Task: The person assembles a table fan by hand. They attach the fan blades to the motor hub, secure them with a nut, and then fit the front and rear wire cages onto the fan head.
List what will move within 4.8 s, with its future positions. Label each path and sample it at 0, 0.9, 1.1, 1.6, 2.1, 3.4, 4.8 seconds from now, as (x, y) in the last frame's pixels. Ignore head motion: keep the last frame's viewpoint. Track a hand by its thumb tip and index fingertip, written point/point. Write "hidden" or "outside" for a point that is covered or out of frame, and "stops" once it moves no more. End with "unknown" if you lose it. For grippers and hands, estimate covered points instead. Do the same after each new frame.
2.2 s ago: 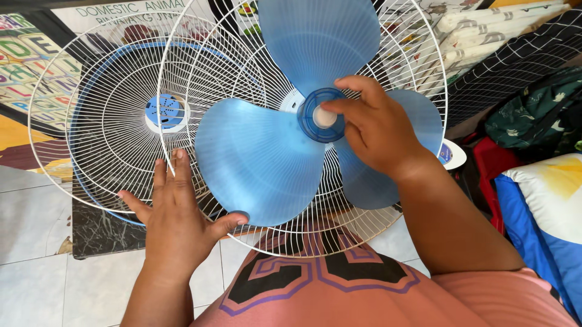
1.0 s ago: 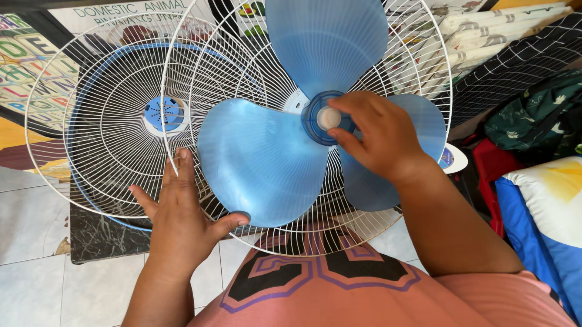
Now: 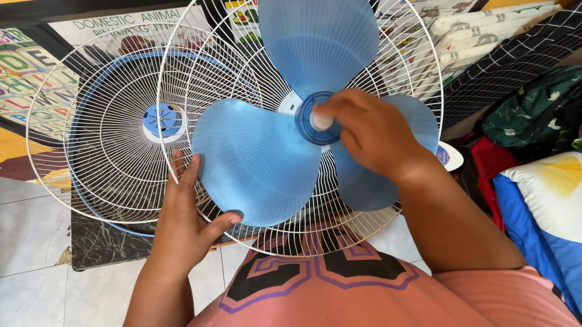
left hand: (243, 220)/(195, 157) (239, 213)/(197, 156) (238, 212)/(198, 157) (233, 208)/(203, 160) (237, 211)/(253, 192) (239, 209)/(255, 194) (242, 215)/(257, 198)
right hand: (346, 128)/(320, 111) (331, 135)/(317, 128) (325, 131)/(317, 116) (326, 130)/(323, 109) (323, 130)/(319, 114) (324, 132)/(332, 114) (322, 132)/(321, 109)

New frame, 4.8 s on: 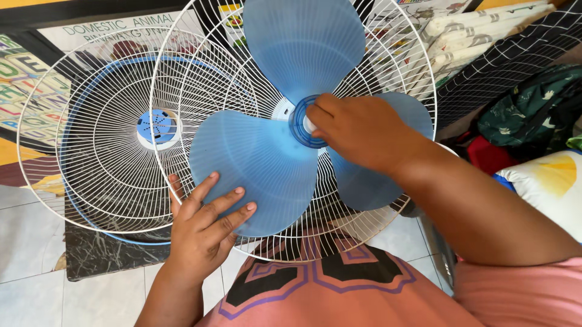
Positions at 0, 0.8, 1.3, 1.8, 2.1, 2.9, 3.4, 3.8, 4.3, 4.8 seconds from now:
white blade nut: (310, 122) (309, 123) (310, 127) (311, 118) (306, 111) (295, 70) (294, 65) (275, 80) (261, 83) (261, 83)
blue three-blade fan propeller: (310, 122) (310, 122) (308, 129) (309, 118) (307, 108) (295, 70) (293, 62) (275, 81) (238, 114) (238, 114)
white table fan body with rear wire cage: (291, 114) (292, 115) (290, 122) (292, 114) (291, 113) (286, 107) (278, 102) (260, 117) (245, 129) (245, 129)
left hand: (238, 224)/(253, 206) (238, 224)/(255, 208) (242, 229)/(258, 213) (226, 211)/(198, 191) (194, 196)/(178, 161) (174, 133)/(165, 106) (176, 151)/(167, 125) (174, 165)/(150, 143) (76, 225)/(69, 183) (51, 208)/(30, 189)
right hand: (316, 138)/(315, 115) (324, 130)/(314, 120) (333, 135)/(309, 123) (332, 123)/(314, 112) (410, 126)/(423, 107) (393, 107)/(400, 89) (378, 123)/(382, 105) (316, 165)/(311, 151) (211, 263)/(193, 251) (236, 192)/(238, 175)

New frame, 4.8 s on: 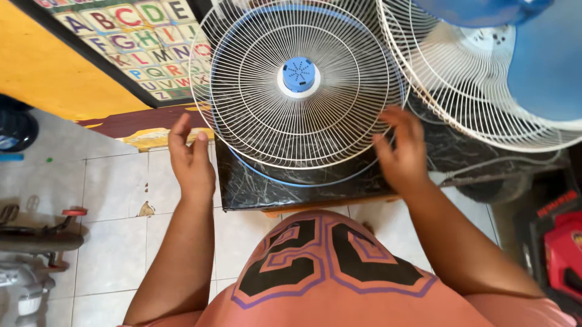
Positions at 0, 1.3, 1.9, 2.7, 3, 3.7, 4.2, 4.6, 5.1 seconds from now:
white front wire cage with blue hub: (298, 76) (284, 107) (298, 110) (295, 114) (295, 114) (295, 114) (295, 114) (295, 114) (305, 111)
thin blue plastic rim ring: (306, 94) (275, 133) (279, 107) (286, 118) (240, 104) (253, 95) (287, 108) (307, 96) (305, 97)
left hand: (203, 137)/(186, 119) (179, 167)/(170, 154) (187, 143)/(182, 119) (164, 127)/(173, 110) (129, 140)/(138, 128) (251, 189)/(260, 182) (175, 163)/(185, 152) (182, 129)/(182, 115) (187, 124)/(183, 109)
right hand: (376, 135)/(384, 118) (388, 134)/(395, 114) (416, 143)/(397, 141) (421, 153)/(429, 131) (423, 147)/(418, 127) (307, 163)/(298, 174) (399, 135)/(398, 124) (434, 131)/(443, 108) (434, 125)/(441, 104)

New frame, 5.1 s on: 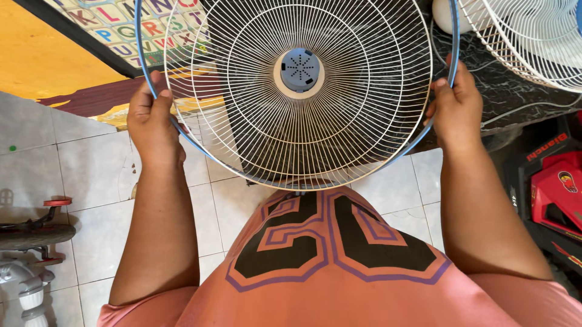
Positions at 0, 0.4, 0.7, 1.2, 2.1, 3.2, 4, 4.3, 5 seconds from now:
white front wire cage with blue hub: (299, 71) (299, 67) (298, 68) (298, 68) (293, 79) (294, 97) stops
thin blue plastic rim ring: (297, 55) (298, 56) (297, 58) (296, 63) (293, 74) (296, 95) (292, 93) (291, 94) (292, 99)
left hand: (165, 92)/(158, 75) (170, 97)/(162, 76) (170, 94)/(165, 78) (173, 88)/(174, 81) (166, 87)/(165, 68) (162, 68)/(177, 75) (165, 67)/(169, 77) (168, 72)/(169, 78) (186, 146)/(172, 109)
right hand: (439, 82)/(448, 57) (437, 80)/(442, 58) (431, 75)/(434, 56) (427, 71)/(425, 65) (418, 67)/(417, 55) (409, 41)/(406, 50) (402, 28)/(411, 39) (400, 32)/(411, 43) (415, 78)/(417, 59)

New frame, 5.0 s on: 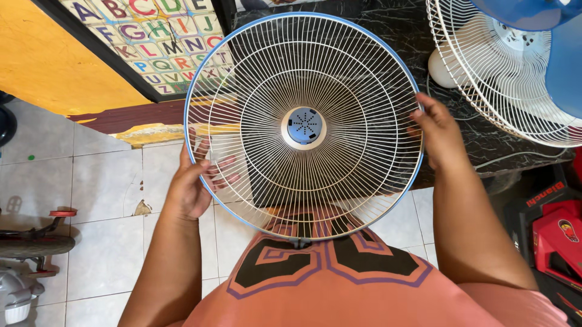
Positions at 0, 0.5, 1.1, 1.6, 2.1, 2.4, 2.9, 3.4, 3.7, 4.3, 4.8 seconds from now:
white front wire cage with blue hub: (304, 127) (306, 124) (309, 126) (298, 145) (297, 175) (298, 220) (264, 284) outside outside outside (425, 268)
thin blue plastic rim ring: (304, 126) (304, 123) (309, 124) (297, 148) (285, 172) (282, 220) (271, 256) (227, 280) (232, 310) (363, 280) (458, 211)
left hand: (207, 163)/(196, 129) (216, 163)/(198, 132) (200, 167)/(205, 144) (232, 149)/(264, 135) (244, 159)/(270, 147) (248, 186)/(272, 173) (224, 243)/(245, 231) (181, 300)/(204, 283) (161, 310)/(190, 287) (255, 286)/(277, 270) (311, 233)/(342, 212)
right hand: (416, 113)/(418, 97) (310, 210)/(304, 183) (293, 228)/(293, 221) (299, 257)/(299, 248) (345, 306)/(342, 294) outside outside outside outside outside outside

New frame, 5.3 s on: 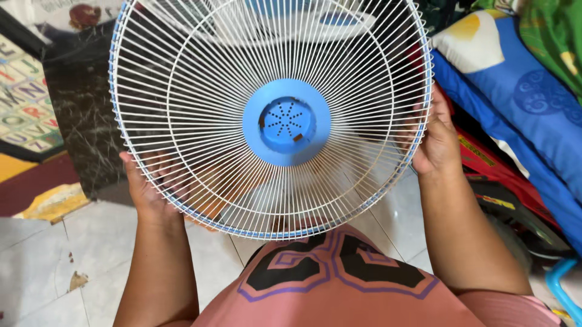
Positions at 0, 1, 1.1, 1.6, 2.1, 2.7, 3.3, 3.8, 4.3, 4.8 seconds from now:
white table fan body with rear wire cage: (264, 18) (264, 18) (264, 18) (264, 18) (260, 20) (263, 12) (261, 35) (255, 59) (258, 55) (262, 57)
white front wire cage with blue hub: (285, 121) (317, 19) (317, 15) outside outside outside outside (268, 8) (270, 1) (271, 2)
thin blue plastic rim ring: (271, 86) outside outside outside (249, 2) outside (245, 8) (242, 29) (246, 32) (252, 36)
left hand: (125, 159)/(158, 139) (115, 73)/(153, 74) (118, 81)/(152, 73) (127, 79)/(148, 62) (110, 27)/(125, 33) (117, 10)/(128, 15) (98, 50)/(115, 53) (84, 70)/(100, 75) (90, 70)/(103, 76) (105, 53)/(120, 51)
right hand: (424, 110)/(426, 92) outside outside outside outside outside outside outside stops

